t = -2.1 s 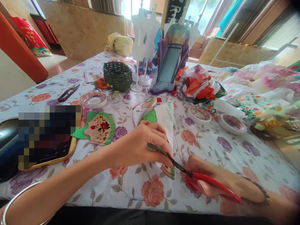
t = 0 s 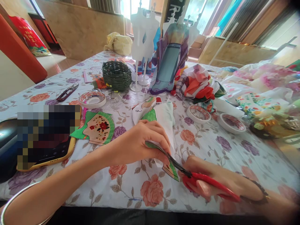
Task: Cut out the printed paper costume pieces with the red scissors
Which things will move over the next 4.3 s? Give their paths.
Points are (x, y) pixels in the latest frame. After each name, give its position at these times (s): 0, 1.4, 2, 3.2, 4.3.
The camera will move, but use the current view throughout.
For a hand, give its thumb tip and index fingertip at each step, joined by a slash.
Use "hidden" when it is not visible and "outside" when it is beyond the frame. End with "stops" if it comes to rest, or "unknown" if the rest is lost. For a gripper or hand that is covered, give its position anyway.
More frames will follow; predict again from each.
right hand: (189, 185)/(209, 195) (187, 182)/(207, 193) (192, 188)/(212, 197) (188, 191)/(210, 188) (187, 187)/(208, 189)

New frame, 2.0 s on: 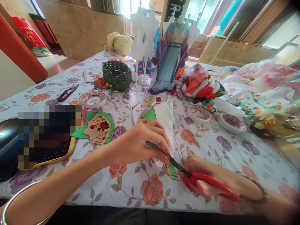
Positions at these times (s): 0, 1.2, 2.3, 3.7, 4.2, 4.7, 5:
left hand: (171, 162)/(167, 162) (170, 162)/(167, 162) (172, 163)/(169, 161) (169, 161)/(171, 152) (175, 168)/(176, 153) (175, 155)/(172, 154) (173, 156)/(168, 157)
right hand: (191, 187)/(212, 196) (188, 190)/(210, 188) (187, 187)/(207, 189) (188, 184)/(208, 195) (193, 183)/(205, 194) (196, 181)/(200, 191) (193, 185)/(201, 191)

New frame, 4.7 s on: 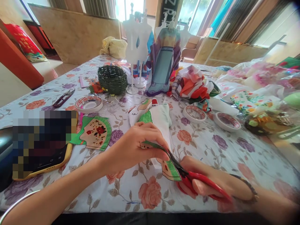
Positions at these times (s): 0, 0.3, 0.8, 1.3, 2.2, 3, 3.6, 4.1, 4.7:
left hand: (171, 158)/(168, 157) (169, 158)/(164, 160) (169, 158)/(164, 161) (169, 156)/(164, 161) (169, 155)/(164, 161) (168, 156)/(164, 161) (167, 157)/(166, 160) (169, 163)/(168, 157) (166, 156)/(166, 157)
right hand: (190, 182)/(197, 192) (188, 186)/(198, 192) (186, 190)/(199, 190) (188, 190)/(198, 192) (190, 189)/(201, 190) (189, 188)/(193, 189) (190, 183)/(205, 196) (191, 186)/(205, 199) (193, 185)/(204, 195)

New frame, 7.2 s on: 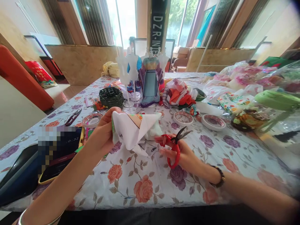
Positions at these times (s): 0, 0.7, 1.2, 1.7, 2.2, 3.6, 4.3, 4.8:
red-handled scissors: (173, 142) (184, 138) (174, 143) (178, 141) (183, 137) (183, 134) (177, 142) (167, 155)
right hand: (160, 150)/(163, 145) (168, 140)/(174, 143) (158, 157)/(166, 149) (160, 148)/(171, 149) (162, 142)/(174, 145) (164, 136)/(176, 140) (176, 140)/(179, 165) (161, 152)/(178, 180)

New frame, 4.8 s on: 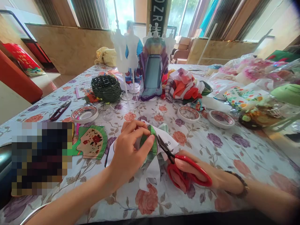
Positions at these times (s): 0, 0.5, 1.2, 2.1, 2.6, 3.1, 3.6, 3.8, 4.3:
red-handled scissors: (176, 160) (175, 160) (177, 161) (178, 163) (178, 163) (176, 165) (173, 166) (176, 164) (178, 166)
left hand: (150, 135)/(151, 139) (151, 135)/(152, 142) (153, 138)/(155, 146) (154, 140)/(156, 149) (153, 140)/(156, 149) (152, 138)/(154, 148) (151, 138)/(154, 146) stops
right hand: (171, 158)/(190, 190) (171, 158)/(191, 191) (172, 164)/(186, 184) (174, 165)/(189, 186) (175, 165)/(187, 186) (173, 169)/(183, 186) (169, 176)/(183, 185) (173, 168)/(185, 187) (180, 173)/(185, 186)

